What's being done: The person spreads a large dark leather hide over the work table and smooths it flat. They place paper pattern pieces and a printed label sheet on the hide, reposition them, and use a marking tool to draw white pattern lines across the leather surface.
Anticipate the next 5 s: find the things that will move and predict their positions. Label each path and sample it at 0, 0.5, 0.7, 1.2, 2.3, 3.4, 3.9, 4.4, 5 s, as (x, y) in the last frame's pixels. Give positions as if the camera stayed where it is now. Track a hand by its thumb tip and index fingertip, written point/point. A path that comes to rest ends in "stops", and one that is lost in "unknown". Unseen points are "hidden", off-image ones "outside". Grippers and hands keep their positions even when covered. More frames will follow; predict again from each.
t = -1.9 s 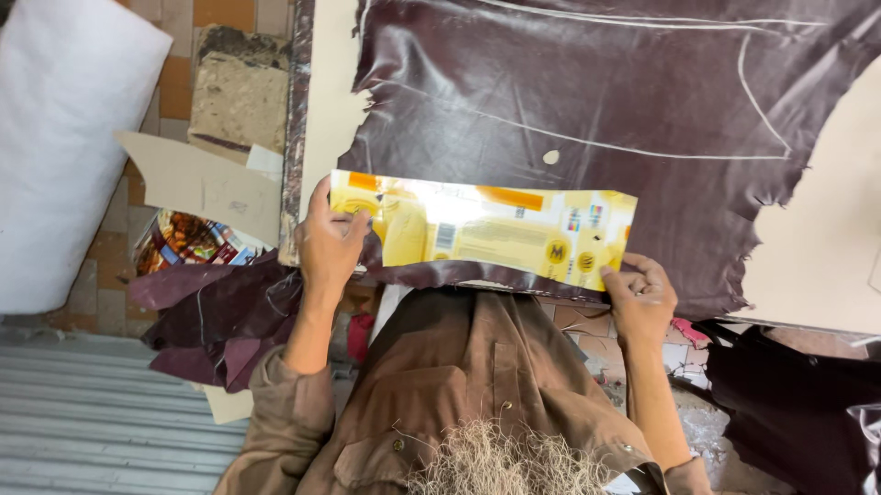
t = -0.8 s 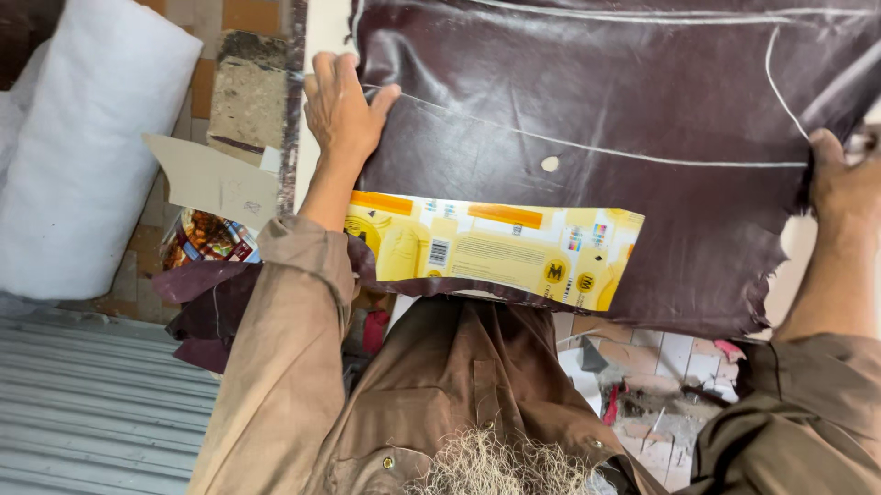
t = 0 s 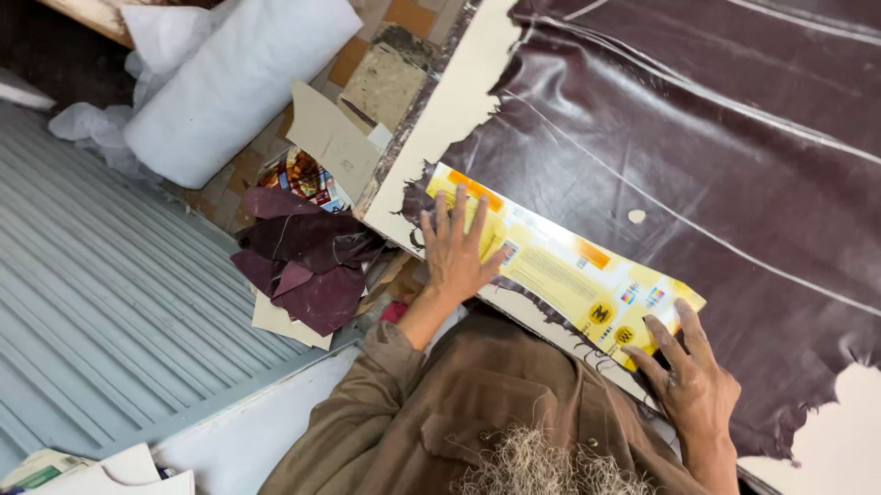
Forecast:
white tailor's chalk: hidden hidden hidden hidden hidden (610, 252) (744, 324) (457, 266) (535, 298)
left hand: (509, 252)/(482, 197) (507, 251)/(489, 195) (505, 258)/(490, 198) (509, 254)/(491, 196) (526, 268)/(514, 219) (536, 273)/(485, 208) (526, 273)/(481, 208) (484, 236)/(494, 194) (485, 242)/(496, 192)
right hand: (630, 351)/(652, 321) (639, 347)/(670, 317) (639, 349)/(679, 318) (714, 324)/(729, 326) (455, 192)/(430, 188) (614, 258)/(613, 249) (737, 330)/(746, 321) (468, 271)/(466, 261) (537, 307)/(536, 296)

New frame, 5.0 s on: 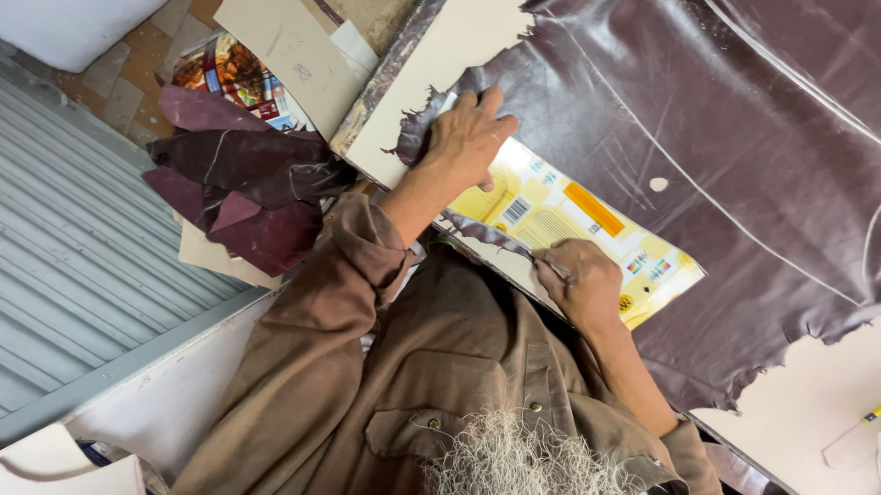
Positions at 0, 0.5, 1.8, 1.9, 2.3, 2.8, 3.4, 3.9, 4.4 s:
large dark maroon leather hide: (716, 144) (716, 144) (736, 122) (734, 126) (743, 122) (753, 122) (728, 140) (694, 122) (694, 122)
white tailor's chalk: (537, 256) hidden (471, 158) (453, 144) (521, 192) (599, 248) (685, 309) (676, 314) (697, 310)
left hand: (483, 187)/(502, 129) (481, 186)/(499, 131) (489, 93)/(497, 88) (487, 99)/(491, 97) (507, 91)/(512, 89) (509, 86)/(511, 86) (465, 150)/(475, 125) (466, 161)/(483, 123) (591, 279)/(623, 271)
right hand: (539, 266)/(539, 254) (617, 341)/(619, 331) (480, 164)/(484, 155) (463, 153)/(464, 141) (451, 154)/(454, 144) (454, 211)/(462, 207) (688, 311)/(685, 310) (676, 317)/(674, 314) (700, 319)/(701, 316)

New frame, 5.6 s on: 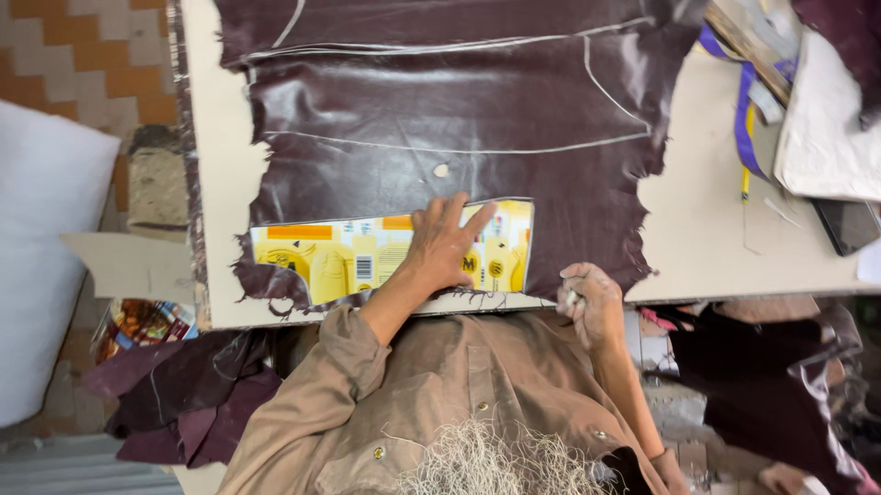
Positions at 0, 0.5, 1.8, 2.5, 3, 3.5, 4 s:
yellow printed pattern piece: (392, 253) (447, 259) (163, 291) (144, 277) stops
white tailor's chalk: (571, 297) hidden hidden hidden (680, 248) (532, 214) (417, 173)
left hand: (468, 283)/(490, 208) (398, 264)/(397, 251) (173, 303)/(145, 297) (138, 297)/(120, 283) (310, 272)/(300, 261) (261, 286)/(250, 275) (233, 259)/(212, 249)
right hand: (572, 279)/(566, 268) (564, 264)/(566, 256) (504, 252)/(511, 243) (625, 262)/(631, 258) (662, 237)/(664, 227) (536, 217)/(533, 206) (419, 177)/(421, 166)

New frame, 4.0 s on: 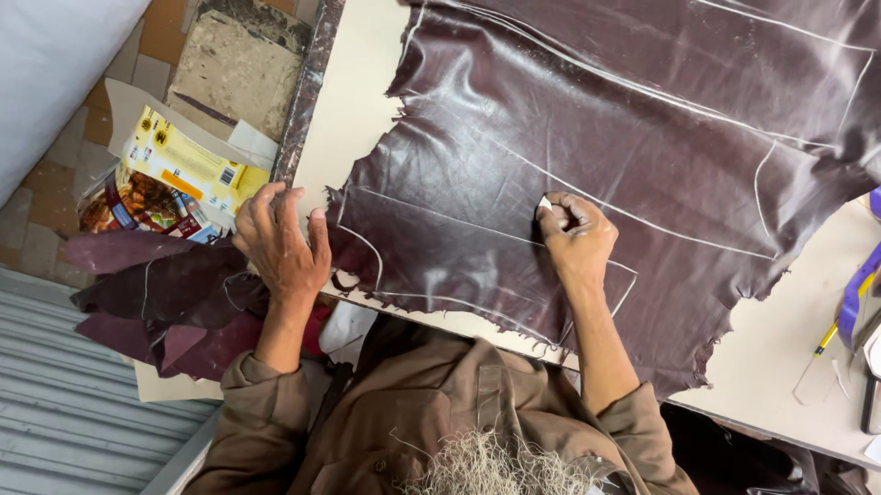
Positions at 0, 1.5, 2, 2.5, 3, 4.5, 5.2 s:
large dark maroon leather hide: (599, 151) (599, 151) (599, 151) (599, 151) (599, 151) (599, 151) (574, 143)
white tailor's chalk: (545, 203) (400, 113) (415, 121) (430, 129) (529, 200) (584, 229) (719, 354)
left hand: (319, 212)/(301, 191) (324, 211)/(300, 189) (324, 210)/(298, 188) (325, 211)/(299, 188) (327, 213)/(300, 189) (328, 212)/(300, 190) (338, 226)/(325, 227)
right hand: (546, 209)/(552, 198) (421, 123)/(415, 110) (384, 180)/(363, 177) (449, 129)/(439, 116) (530, 203)/(530, 194) (589, 236)/(595, 233) (717, 355)/(722, 349)

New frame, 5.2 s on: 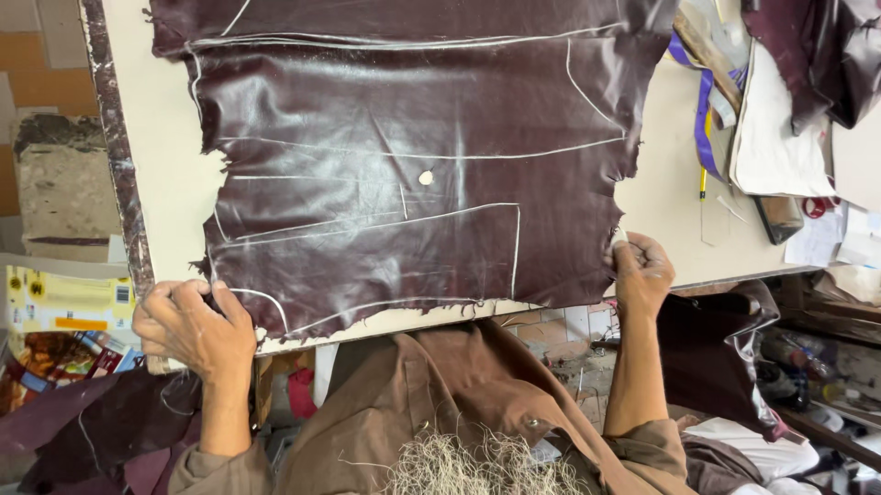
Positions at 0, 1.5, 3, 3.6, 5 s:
large dark maroon leather hide: (420, 117) (442, 119) stops
white tailor's chalk: (618, 238) (556, 150) (551, 154) (465, 185) (502, 203)
right hand: (616, 240)/(619, 233) (563, 152)/(561, 141) (566, 156)/(559, 151) (475, 192)/(469, 177) (519, 209)/(512, 201)

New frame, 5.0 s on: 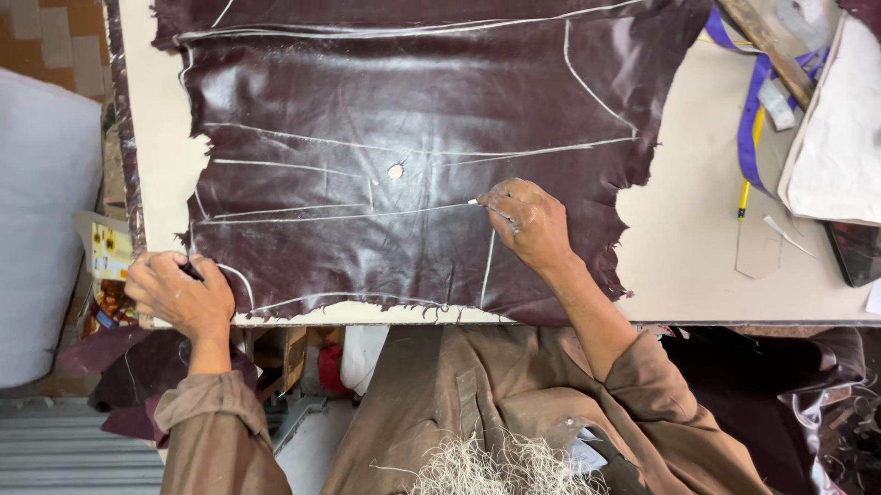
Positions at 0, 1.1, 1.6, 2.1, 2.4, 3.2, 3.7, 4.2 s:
large dark maroon leather hide: (420, 110) (420, 110) (420, 110) (420, 110) (420, 110) (420, 110) (420, 110) (411, 90)
white tailor's chalk: (475, 202) (591, 156) (510, 193) (489, 203) (599, 201) (596, 213) (667, 234) (665, 232)
right hand: (494, 210)/(486, 201) (599, 167)/(601, 152) (527, 196)/(525, 184) (505, 214)/(497, 201) (607, 208)/(601, 197) (609, 222)/(611, 204) (656, 248)/(669, 233) (606, 288)/(616, 254)

